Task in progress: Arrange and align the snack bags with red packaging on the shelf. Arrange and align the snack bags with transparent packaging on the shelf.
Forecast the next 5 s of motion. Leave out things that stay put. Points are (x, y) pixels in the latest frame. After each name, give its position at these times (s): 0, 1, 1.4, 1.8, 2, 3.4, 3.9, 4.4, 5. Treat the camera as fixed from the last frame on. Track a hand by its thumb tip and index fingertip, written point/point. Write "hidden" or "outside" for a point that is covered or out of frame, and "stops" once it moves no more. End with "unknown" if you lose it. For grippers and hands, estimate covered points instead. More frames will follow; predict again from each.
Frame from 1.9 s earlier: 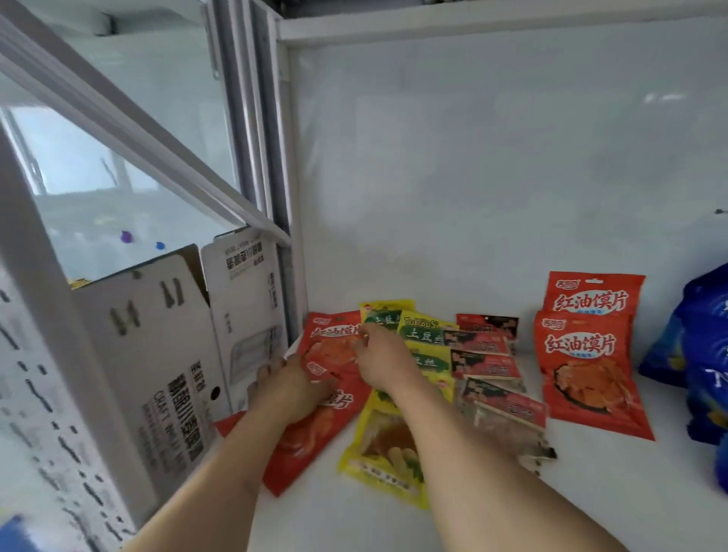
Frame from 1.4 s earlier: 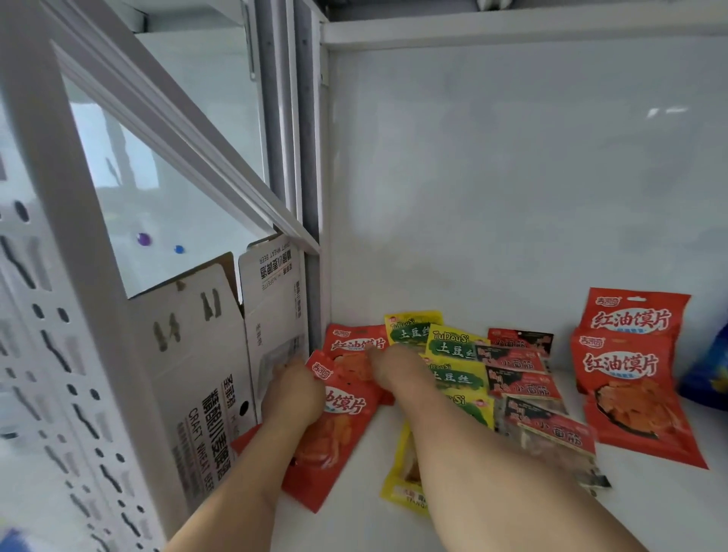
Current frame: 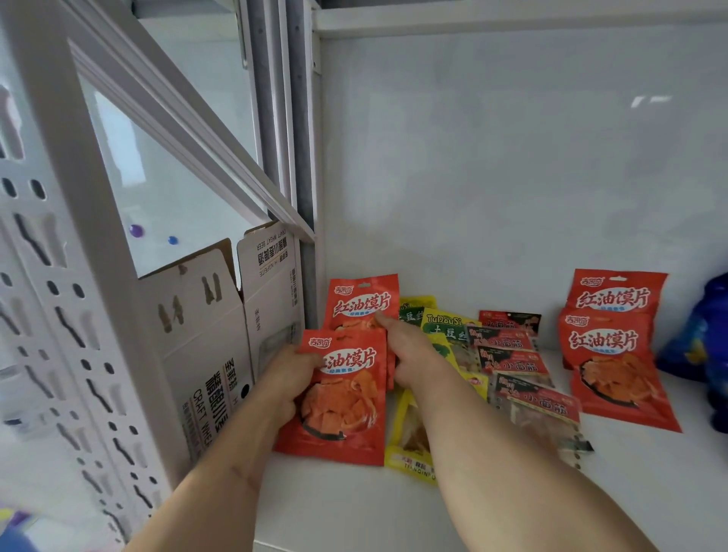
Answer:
red snack bag: (338, 396) (413, 377) (536, 383) (666, 430) (652, 429) (627, 393) (632, 397) (645, 399) (645, 399)
red snack bag: (363, 319) (450, 294) (623, 334) (670, 344) (662, 341) (619, 329) stops
transparent snack bag with red-black top: (541, 419) (541, 419) (541, 419) (541, 419) (541, 419) (541, 419) (541, 419) (533, 439) (448, 431)
transparent snack bag with red-black top: (515, 368) (515, 368) (515, 368) (515, 368) (515, 368) (515, 368) (515, 368) (476, 362) (433, 356)
transparent snack bag with red-black top: (502, 339) (502, 339) (502, 339) (502, 339) (502, 339) (502, 339) (502, 339) (504, 341) (449, 337)
yellow-green snack bag: (414, 432) (414, 432) (414, 432) (414, 432) (414, 432) (414, 432) (414, 432) (400, 429) (351, 428)
yellow-green snack bag: (442, 353) (442, 353) (442, 353) (442, 353) (442, 353) (442, 353) (442, 353) (426, 353) (356, 352)
left hand: (326, 362)/(330, 354) (402, 350)/(396, 345) (508, 354)/(505, 346) (632, 391)/(621, 381) (616, 387)/(608, 379) (610, 364)/(588, 359) (591, 365)/(555, 344) (494, 359)/(474, 344) (420, 361)/(403, 350)
right hand: (369, 311)/(364, 327) (449, 298)/(446, 304) (627, 318)/(623, 321) (674, 360)/(671, 378) (660, 356)/(659, 374) (638, 353)/(652, 341) (642, 345)/(670, 328) (521, 351)/(523, 330) (452, 355)/(458, 347)

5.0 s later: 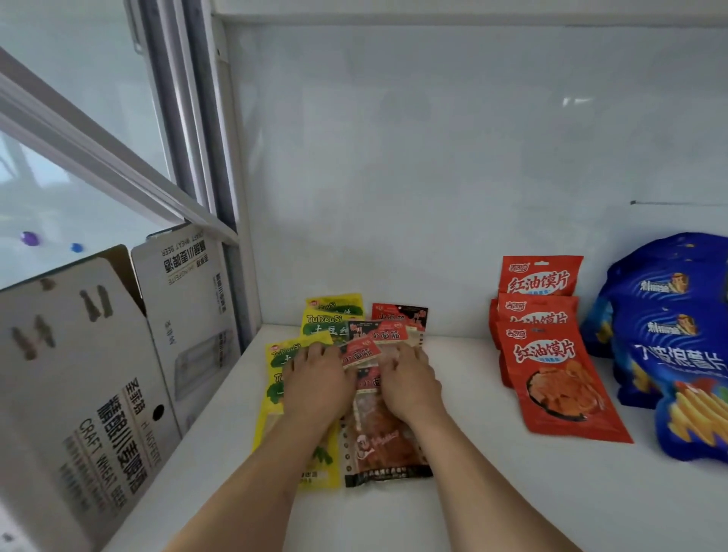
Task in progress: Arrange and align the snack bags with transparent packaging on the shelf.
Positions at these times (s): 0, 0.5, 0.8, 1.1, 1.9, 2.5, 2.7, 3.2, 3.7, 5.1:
transparent snack bag with red-black top: (381, 430) (371, 432) (373, 435) (371, 438) (372, 456) stops
transparent snack bag with red-black top: (363, 356) (357, 354) (359, 354) (367, 350) (379, 385) stops
transparent snack bag with red-black top: (381, 335) (374, 334) (374, 334) (382, 332) (419, 331) (401, 321) (397, 318) (413, 319) (441, 314) (430, 359)
transparent snack bag with red-black top: (400, 318) (400, 318) (389, 316) (403, 307) (453, 278) (451, 291) (451, 299) (452, 292) (441, 270) (439, 289)
yellow-green snack bag: (284, 438) (255, 423) stops
left hand: (352, 362)/(337, 352) (369, 355)/(333, 343) (375, 365)/(340, 351) (383, 367)/(347, 354) (402, 353)/(385, 347) (384, 343)/(388, 342) (380, 340)/(388, 335) (396, 339)/(404, 338) (427, 330)/(422, 335) (377, 349)/(362, 338)
right hand: (384, 353)/(393, 344) (401, 345)/(423, 341) (393, 335)/(406, 328) (393, 339)/(393, 342) (434, 307)/(431, 308) (446, 301)/(438, 304) (445, 314)/(445, 309) (450, 306)/(442, 307) (443, 304)/(441, 305) (422, 346)/(434, 335)

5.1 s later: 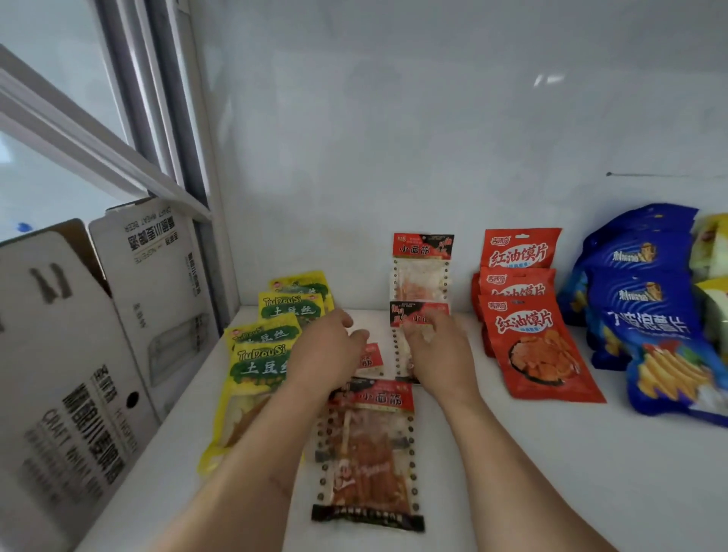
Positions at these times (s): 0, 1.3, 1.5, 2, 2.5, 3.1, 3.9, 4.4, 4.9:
transparent snack bag with red-black top: (370, 453) (366, 444) (371, 435) (365, 401) (373, 395) (379, 395) (417, 352) (421, 338) (419, 342)
transparent snack bag with red-black top: (369, 364) (379, 353) (399, 339) (445, 336) (433, 351) (436, 346) (438, 284) (429, 277) (426, 283)
transparent snack bag with red-black top: (416, 332) (412, 276) stops
left hand: (363, 325)/(347, 316) (375, 420)/(307, 397) (377, 409)/(324, 398) (354, 371)/(342, 401) (364, 358)/(358, 377) (369, 355)/(360, 381) (404, 320)/(394, 340) (404, 316)/(395, 331) (405, 318)/(380, 315)
right hand: (408, 320)/(418, 310) (392, 359)/(389, 377) (417, 346)/(401, 360) (460, 324)/(453, 325) (439, 346)/(440, 355) (440, 334)/(448, 330) (462, 287)/(453, 293) (441, 292)/(444, 288) (435, 289)/(451, 282)

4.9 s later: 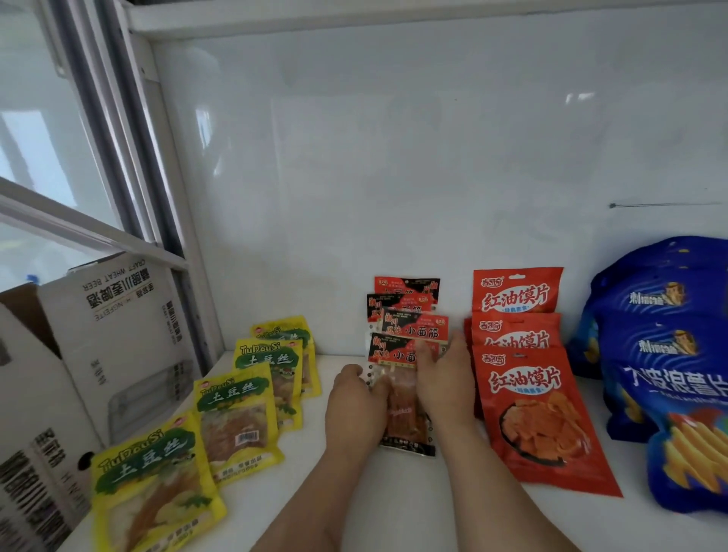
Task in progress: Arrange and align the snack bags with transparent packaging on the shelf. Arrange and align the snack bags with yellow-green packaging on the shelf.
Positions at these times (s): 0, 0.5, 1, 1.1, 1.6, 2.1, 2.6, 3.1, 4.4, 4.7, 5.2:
transparent snack bag with red-black top: (402, 396) (381, 418) (405, 425) stops
transparent snack bag with red-black top: (414, 328) (412, 343) (419, 356) stops
yellow-green snack bag: (154, 492) (154, 492) (120, 512) stops
yellow-green snack bag: (238, 423) (238, 423) (221, 430) (221, 430) (214, 460) stops
yellow-green snack bag: (272, 373) (272, 373) (272, 373) (272, 373) (263, 372) (262, 370) (251, 371) (241, 380) (244, 356) (252, 357) (266, 353)
yellow-green snack bag: (286, 336) (286, 336) (286, 336) (286, 336) (286, 336) (266, 339) (267, 339) (254, 352) (306, 361) (309, 331) (306, 310)
left hand: (381, 371)/(359, 365) (333, 388)/(321, 372) (207, 412)/(191, 392) (217, 409)/(200, 385) (249, 389)/(225, 400) (255, 381)/(248, 397) (235, 381)/(229, 388) (222, 389)/(220, 399) (234, 353)/(237, 355) (248, 364)/(255, 357) (265, 347)/(272, 343)
right hand: (418, 337)/(438, 328) (387, 348)/(399, 326) (292, 370)/(313, 356) (287, 368)/(312, 356) (282, 353)/(309, 357) (295, 345)/(316, 344) (294, 349)/(279, 368) (285, 344)/(300, 355) (293, 352)/(295, 362) (318, 327)/(311, 332) (305, 318)/(310, 324)

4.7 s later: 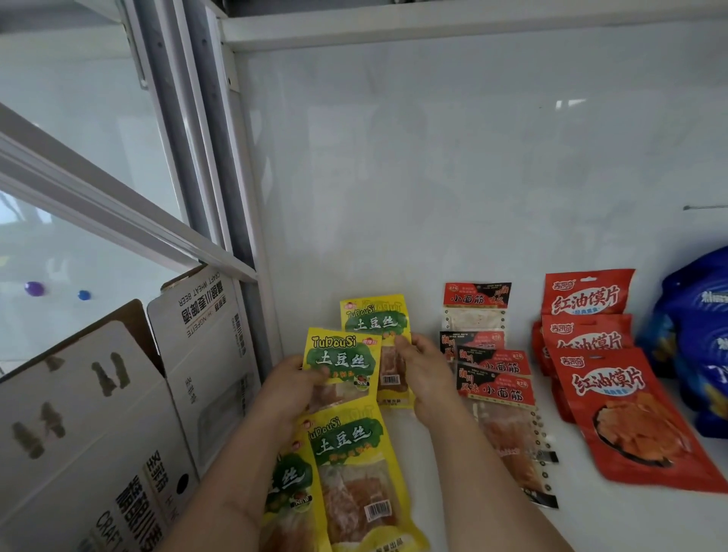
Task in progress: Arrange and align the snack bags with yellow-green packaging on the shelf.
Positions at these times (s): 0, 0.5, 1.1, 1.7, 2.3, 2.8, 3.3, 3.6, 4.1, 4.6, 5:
yellow-green snack bag: (291, 506) (291, 506) (291, 506) (291, 506) outside outside outside (286, 514) (341, 466) (357, 451) (353, 466)
yellow-green snack bag: (358, 484) (358, 484) (358, 484) (358, 484) (362, 506) (373, 539) (377, 482) (374, 435) (362, 384) (352, 375) (349, 382)
yellow-green snack bag: (341, 368) (350, 363) (371, 347) (370, 345) (376, 393) (376, 393) (376, 393) (376, 393) (376, 393) (363, 358) (360, 363)
yellow-green snack bag: (382, 339) (376, 317) (373, 296) (374, 297) (370, 349) stops
left hand: (327, 375)/(332, 368) (338, 357)/(343, 352) (353, 360)/(354, 365) (356, 368)/(334, 368) (316, 431)/(286, 419) (305, 518)/(224, 511) (290, 507)/(237, 461) (312, 466)/(283, 437) (360, 441)/(302, 408) (373, 428)/(332, 407) (370, 443)/(337, 425)
right hand: (394, 335)/(387, 341) (379, 327)/(380, 332) (382, 333)/(383, 329) (376, 326)/(391, 331) (377, 414)/(412, 402) (375, 490)/(403, 483) (382, 444)/(409, 415) (385, 407)/(402, 397) (386, 374)/(410, 371) (377, 357)/(400, 357) (381, 368)/(392, 366)

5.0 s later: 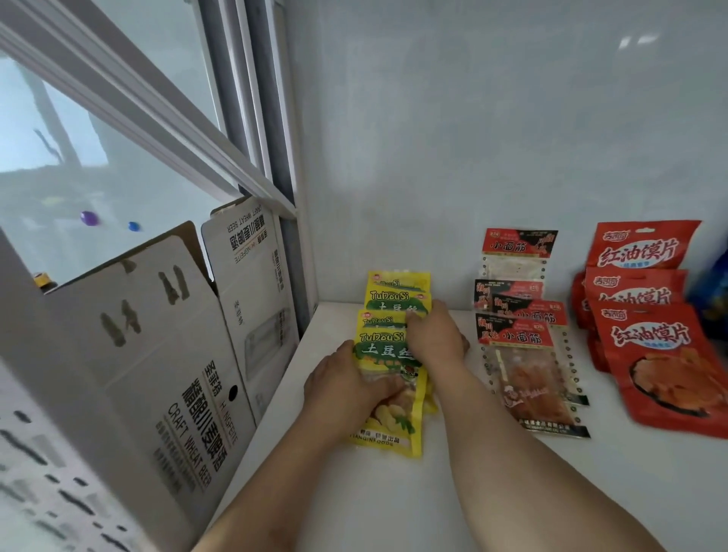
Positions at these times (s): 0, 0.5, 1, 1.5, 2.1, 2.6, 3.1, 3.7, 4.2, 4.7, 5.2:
transparent snack bag with red-black top: (527, 374) (527, 374) (527, 374) (527, 374) (524, 378) (524, 365) (522, 370) (532, 407) (534, 419) (539, 429) (547, 436)
transparent snack bag with red-black top: (529, 310) (529, 310) (529, 310) (529, 310) (527, 310) (507, 300) (510, 304) (519, 329) (512, 340) (498, 347) (506, 348)
transparent snack bag with red-black top: (506, 290) (506, 290) (506, 290) (506, 290) (506, 290) (506, 287) (510, 289) (497, 320) (498, 320) (489, 325) (488, 326)
transparent snack bag with red-black top: (514, 256) (514, 256) (514, 256) (514, 256) (514, 256) (514, 256) (514, 256) (510, 300) (509, 299) (496, 306) (493, 307)
yellow-green snack bag: (389, 389) (384, 401) (390, 404) (390, 399) (370, 400) stops
left hand: (404, 373)/(371, 356) (381, 355)/(352, 332) (381, 359)/(362, 336) (384, 348)/(360, 336) (535, 330)/(494, 325) (508, 310)/(493, 308) (500, 302)/(493, 301) (506, 317)/(499, 324) (514, 329)/(489, 315) (520, 353)/(486, 330) (540, 364)/(492, 329)
right hand: (414, 309)/(424, 309) (407, 312)/(422, 305) (402, 333)/(413, 327) (423, 331)/(440, 313) (533, 330)/(552, 322) (531, 325)/(539, 317) (532, 329)/(536, 317) (546, 348)/(551, 339) (533, 301)/(527, 296) (510, 302)/(504, 311) (508, 297)/(495, 314)

